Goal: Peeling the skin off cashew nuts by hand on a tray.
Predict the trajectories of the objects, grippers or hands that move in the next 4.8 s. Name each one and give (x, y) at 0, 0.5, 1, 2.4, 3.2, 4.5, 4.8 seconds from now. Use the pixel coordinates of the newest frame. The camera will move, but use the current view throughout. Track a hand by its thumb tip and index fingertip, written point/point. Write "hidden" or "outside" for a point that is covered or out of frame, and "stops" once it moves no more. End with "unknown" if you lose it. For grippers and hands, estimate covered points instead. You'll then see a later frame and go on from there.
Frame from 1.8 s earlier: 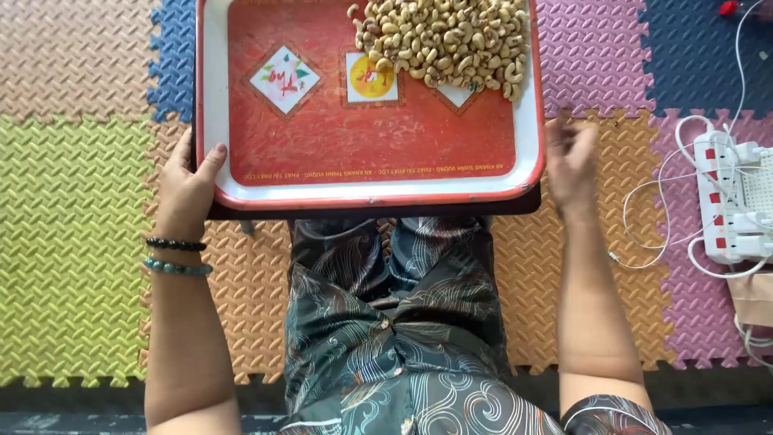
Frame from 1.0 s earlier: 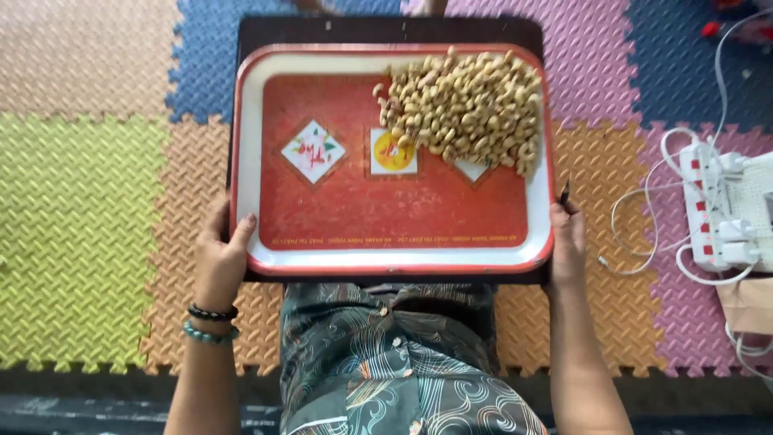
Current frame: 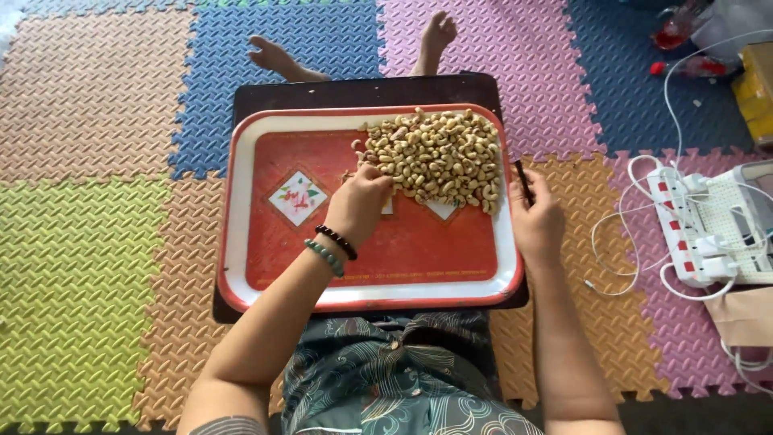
small black peeling knife: (523, 181) (517, 165) (402, 198) (422, 231) stops
cashew nut: hidden (380, 193) (382, 199) (385, 213) stops
left hand: (391, 187)/(391, 185) (382, 203)/(382, 195) (377, 208)/(381, 190) (383, 222)/(385, 202) (387, 224)/(388, 207) (384, 218)/(389, 201) (385, 218)/(389, 203)
right hand: (510, 184)/(518, 175) (498, 183)/(515, 155) (400, 204)/(399, 196) (393, 224)/(390, 202) (391, 225)/(387, 204) (400, 223)/(393, 206) (397, 224)/(391, 206)

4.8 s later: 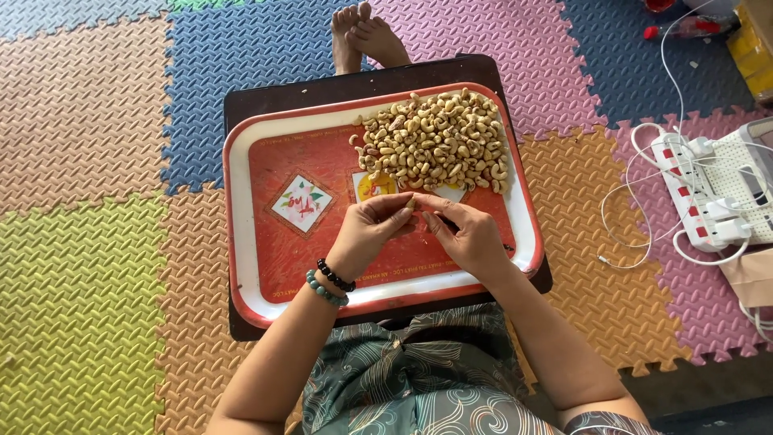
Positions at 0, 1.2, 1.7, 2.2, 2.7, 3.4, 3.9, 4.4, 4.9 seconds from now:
small black peeling knife: (447, 221) (462, 224) (462, 225) (459, 225) stops
cashew nut: (411, 203) (411, 204) (408, 204) (413, 202) (415, 208) (414, 206) (412, 205) (410, 207) (386, 193)
left hand: (406, 210)/(408, 193) (410, 213)/(412, 194) (409, 213)/(411, 193) (407, 208)/(410, 192) (411, 213)/(414, 198) (409, 212)/(412, 196) (407, 213)/(413, 199) (407, 213)/(414, 198) (385, 198)/(388, 190)

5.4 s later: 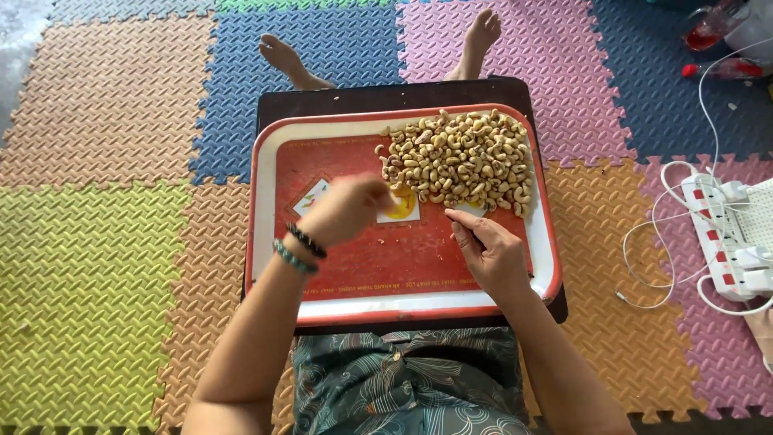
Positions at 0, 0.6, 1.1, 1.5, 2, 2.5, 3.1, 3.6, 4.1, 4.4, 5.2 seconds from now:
small black peeling knife: (478, 240) (480, 237) (474, 242) (474, 243) (474, 245) (477, 244) (502, 230) (455, 229) (450, 229) (457, 229) (457, 228)
cashew nut: (379, 150) (396, 144) (434, 212) (421, 207) (356, 191) hidden hidden hidden hidden hidden hidden
cashew nut: hidden hidden hidden hidden hidden (391, 140) (414, 158) (415, 205) (415, 202) (404, 200) (353, 187)
left hand: (385, 200)/(391, 198) (393, 151)/(397, 143) (426, 212)/(433, 202) (412, 205)/(425, 200) (357, 194)/(357, 183) (378, 148)/(394, 135) (404, 166)/(413, 151) (409, 208)/(413, 195) (410, 209)/(413, 195) (404, 205)/(408, 192) (399, 191)/(401, 179)
right hand: (454, 224)/(447, 211) (458, 220)/(452, 207) (447, 227)/(439, 210) (451, 227)/(440, 214) (453, 230)/(442, 216) (452, 227)/(443, 215) (480, 211)/(477, 192) (426, 214)/(419, 202) (424, 212)/(418, 196) (433, 215)/(428, 199) (435, 213)/(428, 198)

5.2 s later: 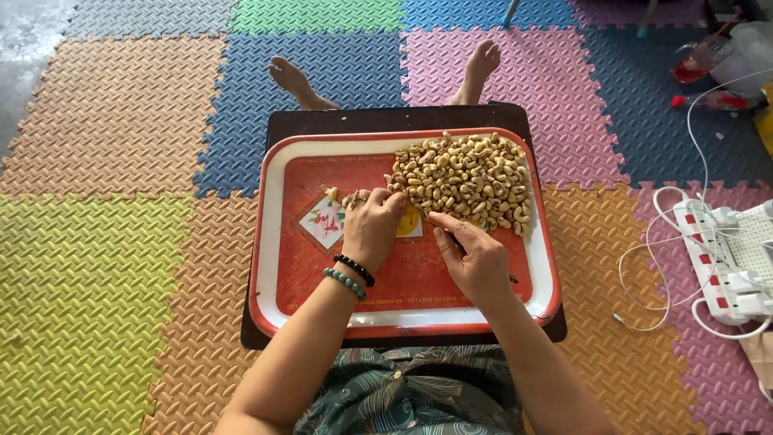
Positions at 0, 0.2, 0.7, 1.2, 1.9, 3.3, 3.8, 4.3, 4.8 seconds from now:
cashew nut: (402, 196) (407, 197) (423, 221) (421, 221) (423, 226) stops
left hand: (401, 209)/(403, 198) (407, 210)/(406, 195) (422, 232)/(423, 215) (423, 227)/(423, 216) (423, 233)/(425, 221) (417, 226)/(421, 216) (423, 230)/(425, 220) stops

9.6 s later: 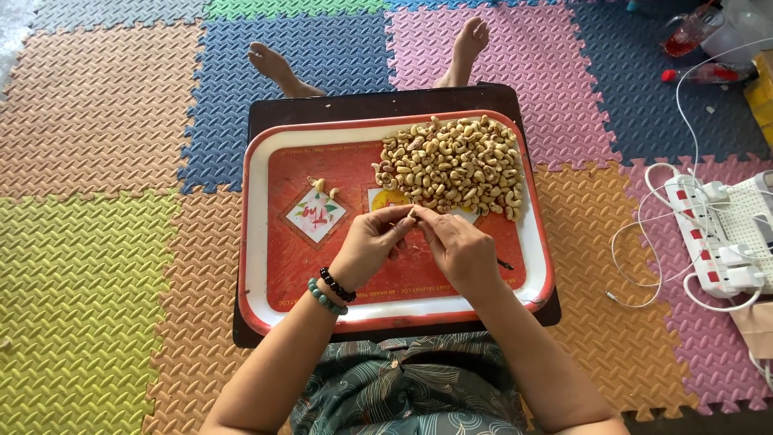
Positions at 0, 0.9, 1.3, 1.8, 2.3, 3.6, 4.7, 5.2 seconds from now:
cashew nut: (319, 185) (319, 185) (293, 199) (283, 172) (283, 172) (283, 172) (283, 172) hidden
cashew nut: (412, 213) (414, 214) (379, 200) (335, 183) (291, 165) (291, 165) (291, 165) hidden
cashew nut: hidden hidden hidden hidden (386, 172) (407, 207) (408, 210) hidden
left hand: (408, 220)/(412, 206) (410, 221)/(413, 210) (348, 188)/(342, 168) (371, 181)/(373, 170) (385, 175)/(384, 167) (400, 216)/(398, 204) (408, 219)/(400, 201) (340, 173)/(348, 155)
right hand: (423, 224)/(416, 210) (429, 219)/(419, 206) (438, 212)/(429, 198) (420, 227)/(412, 214) (405, 235)/(395, 221) (415, 219)/(410, 206) (419, 223)/(411, 207) (426, 225)/(419, 214)

